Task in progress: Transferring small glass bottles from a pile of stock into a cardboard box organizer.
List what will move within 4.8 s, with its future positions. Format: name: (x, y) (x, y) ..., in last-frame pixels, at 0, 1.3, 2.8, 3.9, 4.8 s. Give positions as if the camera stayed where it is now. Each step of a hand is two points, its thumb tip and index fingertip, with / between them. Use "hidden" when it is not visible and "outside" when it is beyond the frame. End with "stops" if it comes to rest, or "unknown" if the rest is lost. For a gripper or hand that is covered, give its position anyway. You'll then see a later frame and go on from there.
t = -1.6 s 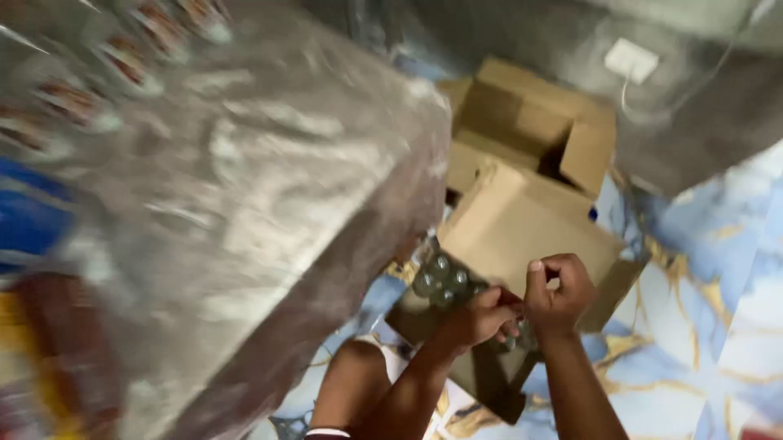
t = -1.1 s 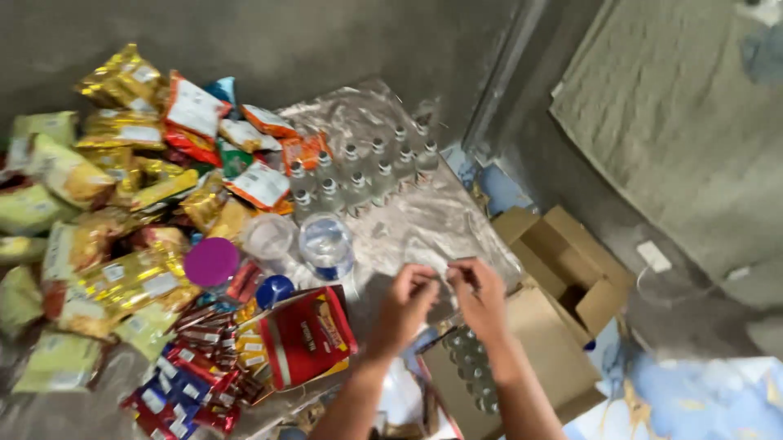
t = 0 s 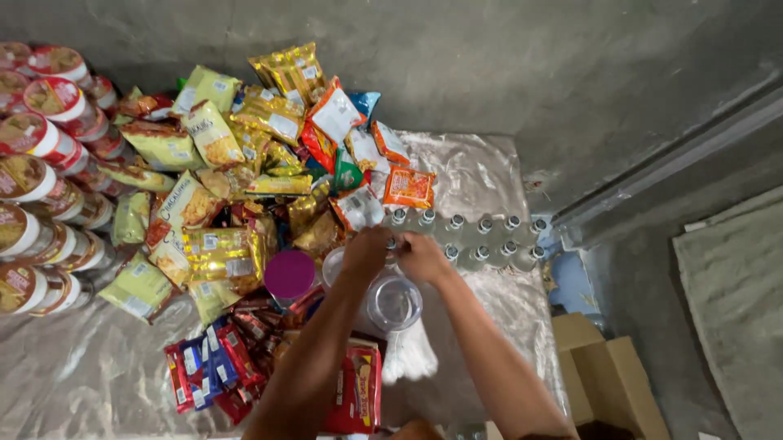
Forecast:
small clear glass bottle: (391, 252) (502, 312) outside outside outside
left hand: (387, 251)/(385, 242) (472, 275)/(494, 269) outside outside outside
right hand: (395, 252)/(397, 248) (538, 307)/(493, 282) outside outside outside

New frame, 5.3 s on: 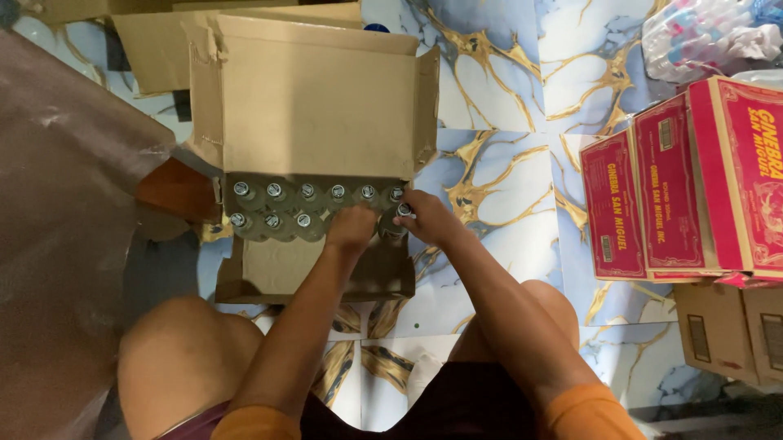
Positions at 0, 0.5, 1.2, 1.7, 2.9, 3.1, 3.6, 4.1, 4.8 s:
left hand: (367, 221)/(368, 224) (365, 225)/(369, 223) (371, 223)/(373, 224) (368, 224)/(371, 223) (306, 231)/(308, 214) (306, 218)/(308, 216) (276, 223)/(280, 205) (252, 224)/(259, 205) (214, 181)/(198, 152)
right hand: (396, 222)/(401, 203) (391, 231)/(397, 213) (396, 236)/(394, 220) (399, 233)/(395, 221) (347, 242)/(338, 213) (344, 231)/(337, 221) (310, 238)/(298, 205) (307, 233)/(295, 210) (252, 162)/(251, 145)

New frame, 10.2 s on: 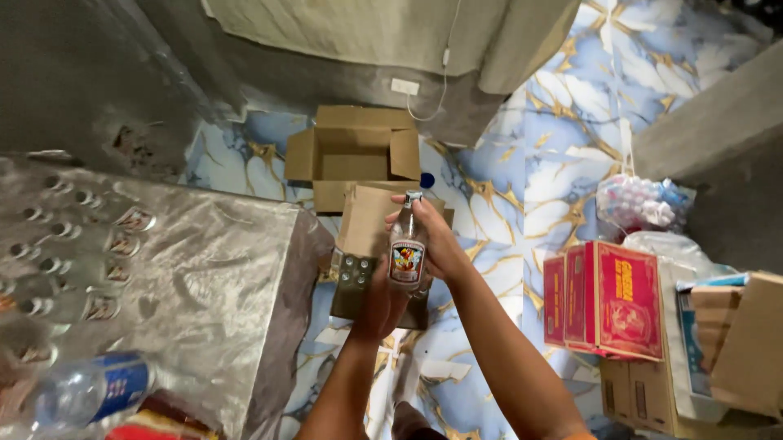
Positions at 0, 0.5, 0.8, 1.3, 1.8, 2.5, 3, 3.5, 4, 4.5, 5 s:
small clear glass bottle: (407, 247) (392, 251) (395, 261) (377, 271) (351, 297) (353, 298) (354, 300) (355, 296) hidden hidden hidden
small clear glass bottle: (71, 306) (71, 306) (71, 306) (71, 306) (71, 306) (71, 306) (71, 306) (71, 306) (71, 306) (71, 306) (97, 361)
left hand: (386, 255)/(415, 252) (377, 258)/(399, 261) (378, 266)/(395, 263) (378, 280)/(381, 269) (354, 308)/(354, 299) (356, 298)/(348, 290) (354, 293)/(351, 291) (356, 291)/(351, 289) (354, 298)/(352, 289) (315, 323)/(313, 320) (88, 362)/(62, 354)
right hand: (418, 202)/(396, 199) (402, 217)/(389, 215) (401, 234)/(392, 233) (378, 253)/(372, 248) (349, 291)/(349, 280) (354, 298)/(350, 291) (351, 300)/(351, 295) (350, 301)/(351, 292) (362, 276)/(362, 273) (284, 304)/(276, 301) (137, 356)/(107, 341)

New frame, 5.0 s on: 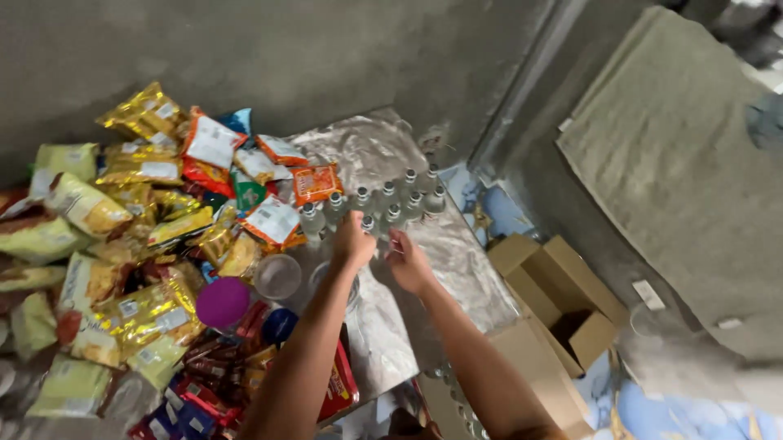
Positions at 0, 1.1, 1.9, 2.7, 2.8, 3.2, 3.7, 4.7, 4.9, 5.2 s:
small clear glass bottle: (367, 235) (382, 256) (448, 293) (501, 358) (509, 366) (535, 390) (496, 409) (475, 385) (477, 381) (470, 375)
left hand: (364, 231)/(359, 213) (385, 233)/(375, 225) (470, 257)/(479, 266) (554, 325)/(558, 342) (569, 336)/(574, 353) (615, 375)/(627, 388) (539, 385)/(539, 380) (495, 377)/(500, 372) (496, 381)/(500, 374) (490, 382)/(495, 370)
right hand: (394, 257)/(391, 234) (378, 275)/(391, 241) (483, 291)/(447, 284) (561, 369)/(535, 344) (577, 377)/(551, 351) (625, 420)/(583, 385) (558, 417)/(525, 402) (508, 394)/(484, 379) (507, 392)/(483, 376) (496, 380)/(487, 375)

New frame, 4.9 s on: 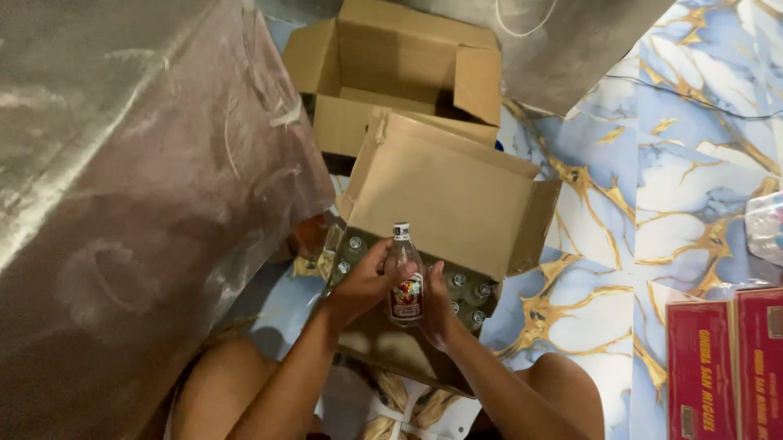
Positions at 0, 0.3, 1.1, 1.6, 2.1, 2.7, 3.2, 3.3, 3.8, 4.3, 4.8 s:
small clear glass bottle: (405, 281) (389, 280) (370, 287) (370, 295) (371, 297) (367, 301) (362, 300) (362, 300) (360, 301) hidden hidden
left hand: (409, 265)/(411, 246) (402, 276)/(399, 248) (368, 296)/(368, 282) (345, 277)/(349, 275) (345, 283)/(349, 279) (345, 286)/(347, 280) (346, 274)/(347, 271) (338, 276)/(344, 270) (340, 280)/(345, 277) (358, 295)/(350, 280) (313, 216)/(323, 203)
right hand: (442, 263)/(394, 274) (415, 261)/(401, 266) (367, 290)/(364, 273) (365, 301)/(369, 286) (364, 304)/(367, 294) (373, 304)/(369, 290) (368, 302)/(369, 287) (367, 304)/(369, 287) (366, 305)/(361, 292) (366, 306)/(372, 285) (367, 220)/(361, 231)

